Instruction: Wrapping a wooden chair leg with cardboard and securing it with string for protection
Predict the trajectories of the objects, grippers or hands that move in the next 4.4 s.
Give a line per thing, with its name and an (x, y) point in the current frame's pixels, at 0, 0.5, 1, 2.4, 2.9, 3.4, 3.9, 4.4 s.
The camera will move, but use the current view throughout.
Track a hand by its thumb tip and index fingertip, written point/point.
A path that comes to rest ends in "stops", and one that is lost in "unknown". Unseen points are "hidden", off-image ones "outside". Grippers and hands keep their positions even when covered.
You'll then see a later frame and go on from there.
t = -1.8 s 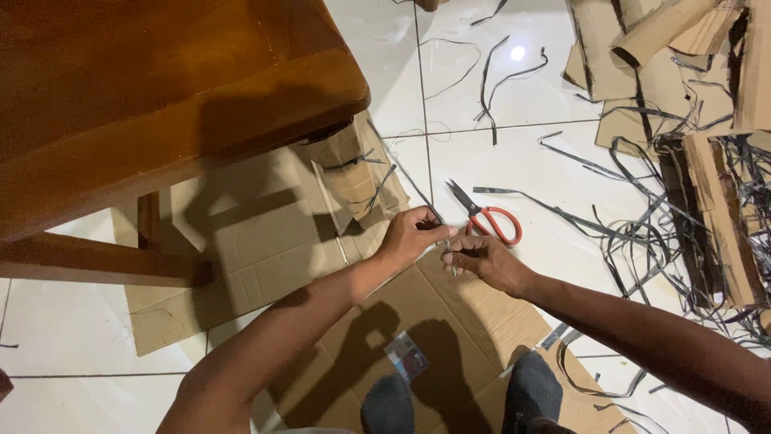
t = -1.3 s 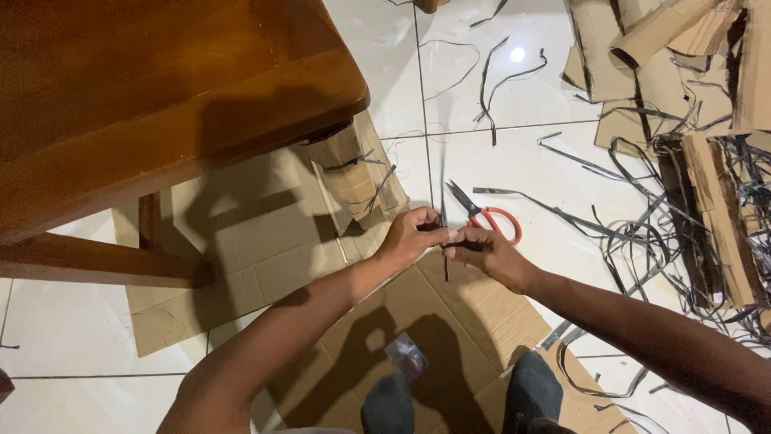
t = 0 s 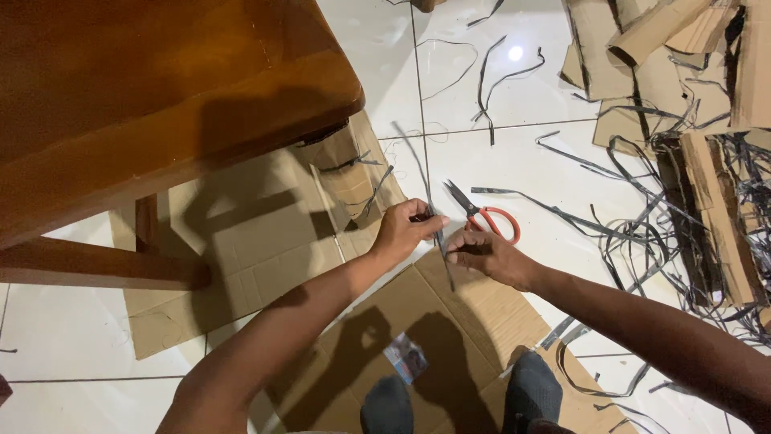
black plastic string: (434, 219) (446, 229) (447, 231) (443, 229) (446, 233) (451, 233) (457, 230) (555, 124)
black plastic string: hidden hidden hidden hidden hidden hidden (441, 271) (409, 265)
left hand: (447, 217)/(431, 221) (450, 232)/(439, 233) (446, 227)/(440, 234) (441, 234)/(436, 235) (441, 238)/(436, 237) (445, 234)/(439, 235) (434, 238)/(430, 238) (388, 287)/(383, 284)
right hand: (446, 259)/(444, 254) (449, 244)/(448, 245) (453, 237)/(455, 244) (448, 245)/(446, 247) (454, 244)/(452, 245) (457, 239)/(456, 243) (468, 218)/(468, 221) (578, 102)/(579, 106)

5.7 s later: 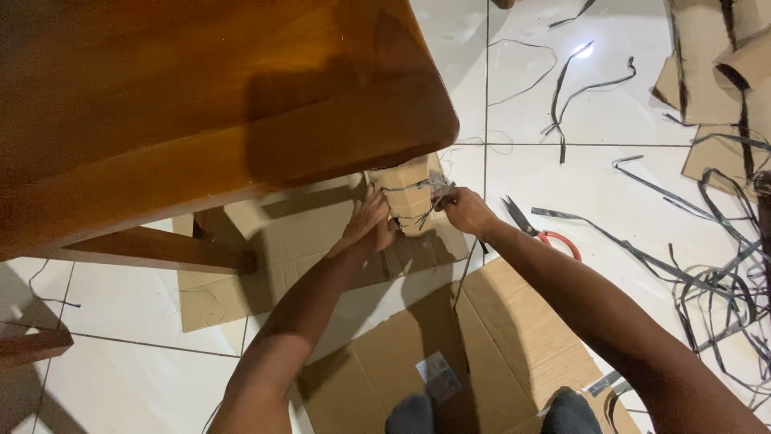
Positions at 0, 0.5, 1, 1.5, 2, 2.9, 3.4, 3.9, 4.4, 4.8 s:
black plastic string: (436, 199) (429, 210) (420, 231) (418, 238) (423, 243) (426, 236) (427, 239) (429, 242) (417, 234) (413, 238)
left hand: (379, 214)/(388, 199) (397, 221)/(386, 222) (405, 237)/(400, 236) (412, 231)/(414, 246) (427, 230)/(432, 235) (427, 232)/(428, 233) (426, 246)/(422, 238) (425, 243)/(429, 243) (415, 235)/(417, 241) (406, 239)/(410, 246)
right hand: (444, 205)/(434, 208) (435, 205)/(435, 211) (440, 229)/(439, 237) (424, 238)/(425, 244) (425, 244)/(424, 256) (430, 245)/(434, 232) (438, 239)/(436, 233) (435, 244)/(431, 238) (430, 252)/(430, 251) (423, 253)/(420, 252)

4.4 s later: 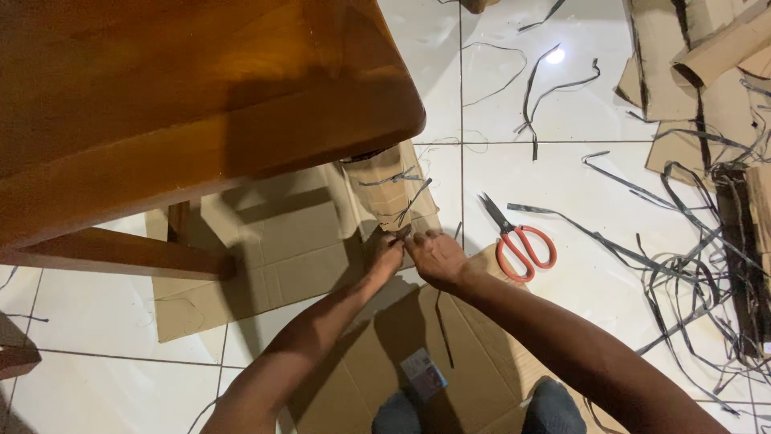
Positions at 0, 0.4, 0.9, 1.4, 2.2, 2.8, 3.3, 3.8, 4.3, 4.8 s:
wooden chair: (193, 113) (193, 113) (174, 144) (138, 203) (140, 240) stops
cardboard leg wrap: (384, 189) (384, 189) (339, 245) (325, 269) (320, 292) stops
black plastic string: (404, 236) (399, 240) (365, 283) (352, 296) (365, 295) (371, 286) (368, 289) stops
left hand: (401, 238)/(403, 243) (392, 242)/(397, 248) (380, 316)/(372, 291) (353, 311)/(353, 297) (376, 296)/(381, 296) (373, 302)/(384, 302) (362, 293)/(374, 294) (369, 302)/(376, 298) (376, 314)/(386, 304) (357, 298)/(366, 289)
right hand: (417, 253)/(417, 252) (410, 254)/(407, 254) (371, 298)/(373, 296) (360, 300)/(354, 298) (377, 313)/(381, 315) (390, 291)/(393, 288) (386, 302)/(377, 282) (378, 294)/(374, 292) (375, 297)/(378, 301) (374, 295)/(375, 294)

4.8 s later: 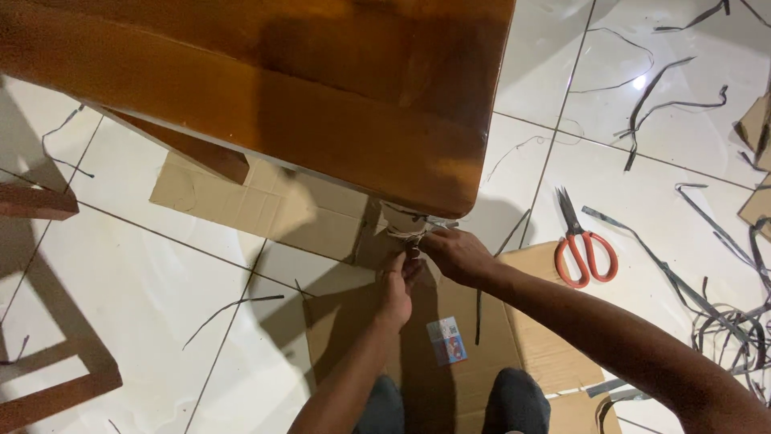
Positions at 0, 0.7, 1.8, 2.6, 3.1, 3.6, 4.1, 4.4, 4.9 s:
left hand: (403, 248)/(411, 243) (412, 257)/(406, 260) (409, 235)/(410, 255) (406, 254)/(409, 244) (409, 234)/(409, 243) (417, 252)/(419, 269) (420, 248)/(427, 258) (425, 246)/(432, 253) (407, 258)/(417, 251)
right hand: (425, 249)/(426, 249) (424, 249)/(417, 248) (443, 237)/(437, 235) (442, 238)/(437, 242) (430, 250)/(433, 252) (429, 233)/(433, 244) (436, 257)/(437, 253) (438, 251)/(436, 250) (415, 245)/(427, 245)

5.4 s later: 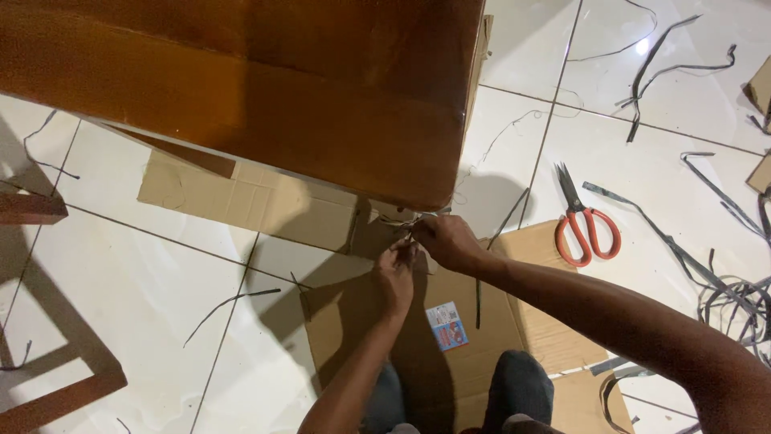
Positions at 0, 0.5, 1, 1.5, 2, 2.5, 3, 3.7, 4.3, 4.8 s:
left hand: (409, 249)/(408, 240) (407, 255)/(405, 244) (405, 231)/(391, 242) (409, 236)/(407, 237) (409, 235)/(410, 240) (402, 235)/(406, 244) (407, 256)/(409, 244) (406, 246)/(404, 246) (408, 242)/(409, 241) (403, 237)/(409, 252)

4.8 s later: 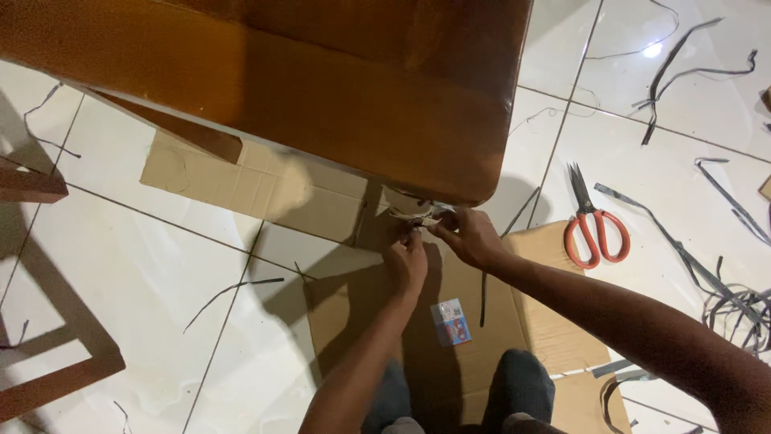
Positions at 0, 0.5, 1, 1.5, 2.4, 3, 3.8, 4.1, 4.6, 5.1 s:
wooden chair: (289, 78) (289, 78) (289, 78) (289, 78) (240, 18) outside outside outside outside (339, 16)
cardboard leg wrap: (408, 205) (408, 205) (408, 205) (408, 205) (401, 194) (399, 207) (376, 190) (271, 184) (207, 217) (254, 224)
left hand: (411, 234)/(417, 249) (411, 233)/(418, 252) (416, 229)/(415, 241) (381, 248)/(369, 200) (441, 182)/(421, 164) (430, 187)/(381, 153) (379, 190)/(364, 160) (259, 201)/(237, 167) (210, 226)/(162, 184) (256, 228)/(247, 214)
right hand: (433, 227)/(438, 223) (431, 239)/(438, 241) (428, 244)/(435, 247) (448, 194)/(452, 169) (431, 178)/(408, 149) (439, 101)/(432, 73) (421, 86)/(422, 76) (400, 100)/(374, 90) (373, 150)/(387, 139) (412, 175)/(426, 150)

